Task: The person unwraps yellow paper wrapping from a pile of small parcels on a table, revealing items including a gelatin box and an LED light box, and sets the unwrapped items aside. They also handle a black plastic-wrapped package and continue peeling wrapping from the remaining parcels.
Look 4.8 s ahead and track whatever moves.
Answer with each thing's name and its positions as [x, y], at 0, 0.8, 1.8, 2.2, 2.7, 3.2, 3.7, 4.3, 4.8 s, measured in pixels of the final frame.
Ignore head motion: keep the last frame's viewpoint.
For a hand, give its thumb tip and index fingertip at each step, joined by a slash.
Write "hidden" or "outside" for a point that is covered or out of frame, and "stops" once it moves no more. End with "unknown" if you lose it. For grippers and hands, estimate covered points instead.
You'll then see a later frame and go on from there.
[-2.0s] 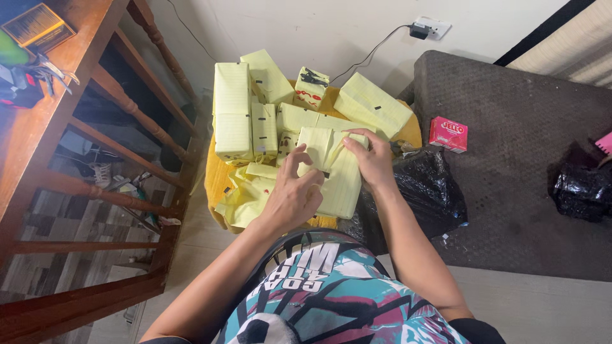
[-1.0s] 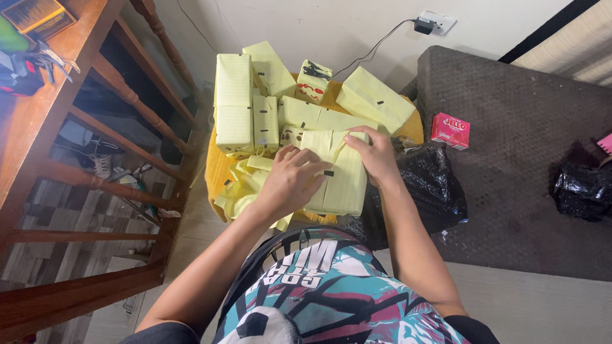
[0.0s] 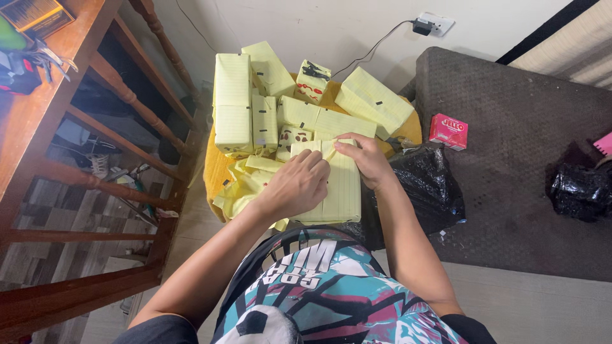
yellow wrapping paper of the LED box: [327, 182] [330, 181] [332, 163] [332, 170] [333, 172] [331, 182] [341, 176] [327, 179] [340, 150]
crumpled yellow wrapping paper: [244, 187] [244, 187] [244, 187] [244, 187] [244, 187] [244, 187] [266, 196] [266, 195] [221, 195]
left hand: [321, 181]/[319, 176] [314, 184]/[313, 178] [307, 165]/[305, 162] [306, 167]/[309, 165] [315, 175]/[317, 176] [316, 177]/[321, 174] [257, 172]/[259, 174] [261, 183]/[252, 177] [287, 154]/[289, 151]
right hand: [338, 146]/[333, 143] [344, 142]/[337, 138] [349, 140]/[353, 129] [342, 144]/[345, 134] [348, 141]/[347, 135] [333, 150]/[337, 141] [360, 147]/[360, 140] [346, 150]/[345, 145] [376, 133]/[373, 125]

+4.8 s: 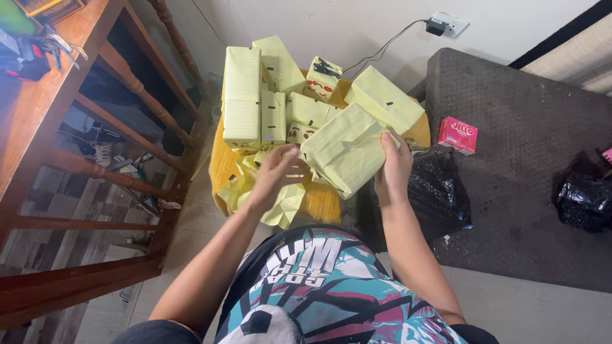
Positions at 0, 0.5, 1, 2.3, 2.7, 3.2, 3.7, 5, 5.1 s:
yellow wrapping paper of the LED box: [348, 150] [334, 150] [332, 166] [326, 177] [327, 178] [328, 178] [329, 178] [322, 177] [322, 177]
left hand: [295, 151]/[297, 148] [311, 175]/[307, 134] [324, 170]/[330, 158] [320, 165]/[324, 163] [324, 162]/[328, 160] [325, 163]/[328, 163] [326, 163]/[326, 158] [312, 157]/[310, 155] [310, 157]/[308, 156]
right hand: [386, 135]/[383, 126] [333, 171]/[362, 129] [329, 184]/[331, 146] [326, 183]/[330, 147] [328, 181]/[332, 145] [329, 182]/[331, 147] [328, 179]/[331, 144] [331, 190]/[331, 151] [332, 190]/[331, 151]

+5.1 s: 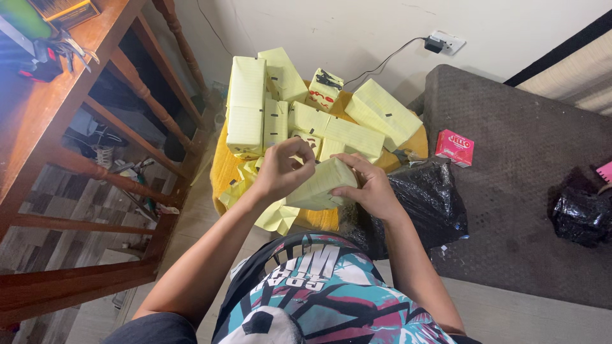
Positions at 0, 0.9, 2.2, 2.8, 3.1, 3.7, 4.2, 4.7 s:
yellow wrapping paper of the LED box: [323, 183] [336, 180] [329, 221] [320, 167] [328, 163] [330, 170] [338, 158] [346, 148]
left hand: [311, 163]/[310, 163] [297, 163]/[301, 157] [311, 236]/[318, 211] [314, 180]/[317, 141] [322, 170]/[328, 158] [321, 172]/[319, 167] [331, 177]/[330, 171] [281, 141]/[273, 130]
right hand: [332, 196]/[332, 158] [354, 172]/[357, 147] [336, 223]/[301, 199] [326, 189]/[330, 148] [334, 180]/[344, 153] [339, 183]/[341, 155] [342, 175]/[355, 150] [361, 167]/[360, 148]

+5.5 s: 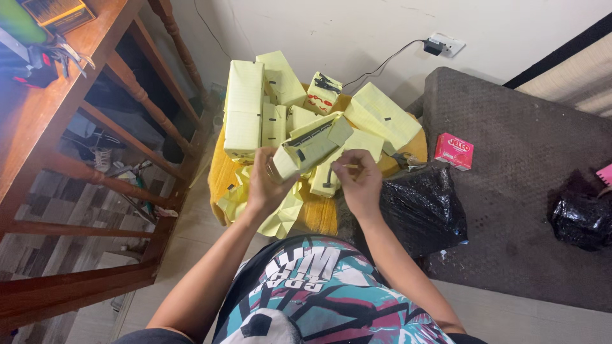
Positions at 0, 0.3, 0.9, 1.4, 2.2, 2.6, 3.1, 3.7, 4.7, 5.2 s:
mini driving LED light box: [314, 141] [314, 148] [308, 162] [301, 153] [315, 173] [325, 170] [355, 159] [332, 168] [334, 169] [348, 174]
yellow wrapping paper of the LED box: [314, 148] [316, 155] [316, 166] [316, 160] [304, 173] [302, 171] [244, 184] [252, 188] [265, 171] [268, 177]
yellow lined paper sheet: hidden hidden hidden hidden hidden hidden [350, 157] [326, 167] [329, 167] [342, 173]
crumpled yellow wrapping paper: [266, 203] [266, 203] [266, 203] [266, 203] [266, 203] [266, 203] [266, 203] [266, 203] [278, 189] [279, 192]
left hand: [298, 175]/[278, 151] [307, 185]/[288, 159] [278, 170]/[285, 163] [270, 165]/[280, 157] [312, 178]/[277, 141] [282, 161]/[281, 153] [202, 190]/[199, 180] [257, 203]/[241, 209] [270, 190]/[269, 186] [259, 183]/[230, 174]
right hand: [336, 164]/[344, 158] [340, 160]/[346, 161] [374, 150]/[377, 147] [366, 161]/[376, 149] [312, 184]/[324, 170] [321, 181]/[335, 163] [362, 166]/[372, 153] [337, 174]/[344, 160] [340, 175]/[347, 159] [354, 181]/[363, 168]

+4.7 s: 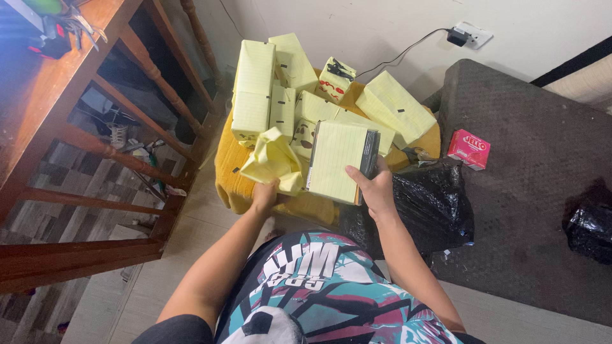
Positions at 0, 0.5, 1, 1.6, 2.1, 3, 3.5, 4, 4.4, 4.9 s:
mini driving LED light box: [343, 162] [356, 169] [355, 169] [352, 170] [356, 161] [339, 156] [338, 155] [350, 156] [357, 160] [350, 160]
yellow wrapping paper of the LED box: [273, 161] [275, 167] [283, 171] [285, 173] [269, 184] stops
yellow lined paper sheet: [338, 161] [350, 168] [349, 169] [346, 169] [350, 160] [242, 143] [255, 172] [272, 171] [270, 170] [261, 174]
crumpled yellow wrapping paper: [285, 180] [285, 183] [291, 195] [291, 195] [282, 204] hidden hidden hidden hidden hidden
left hand: [277, 180]/[276, 175] [266, 171]/[238, 161] [288, 203]/[281, 169] [283, 175]/[285, 168] [273, 186]/[266, 171] [220, 157]/[219, 161] [248, 187]/[249, 176] [280, 181]/[282, 172] [290, 192]/[284, 168] [320, 182]/[314, 164]
right hand: [348, 169]/[357, 154] [363, 176]/[373, 163] [362, 176]/[372, 163] [357, 176]/[367, 163] [368, 167]/[369, 159] [356, 156]/[351, 154] [354, 154]/[352, 151] [364, 170]/[363, 160] [366, 177]/[368, 165] [353, 185]/[359, 171]

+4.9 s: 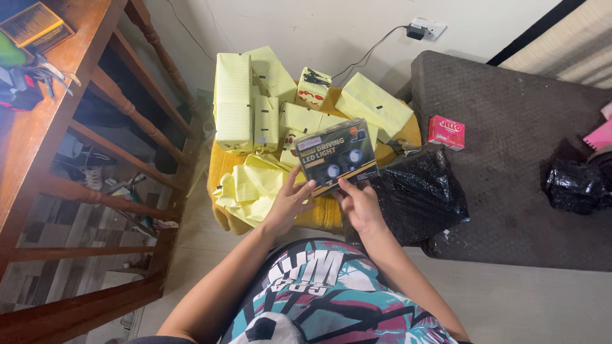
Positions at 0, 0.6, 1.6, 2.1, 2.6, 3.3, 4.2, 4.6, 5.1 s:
mini driving LED light box: [336, 157] [340, 176] [303, 167] [289, 168] [306, 164] [441, 144] [446, 133] [425, 135] [428, 133]
left hand: [310, 183]/[302, 166] [307, 190]/[303, 171] [266, 187]/[264, 165] [257, 192]/[259, 174] [274, 182]/[277, 169] [359, 183]/[354, 168] [376, 205]/[368, 189] [373, 205]/[367, 190] [354, 208]/[347, 194]
right hand: [343, 181]/[346, 167] [381, 172]/[382, 155] [346, 153]/[342, 142] [323, 145]/[317, 139] [347, 158]/[345, 160] [462, 178]/[464, 168] [458, 152]/[466, 149] [446, 154]/[445, 149] [448, 145]/[444, 144]

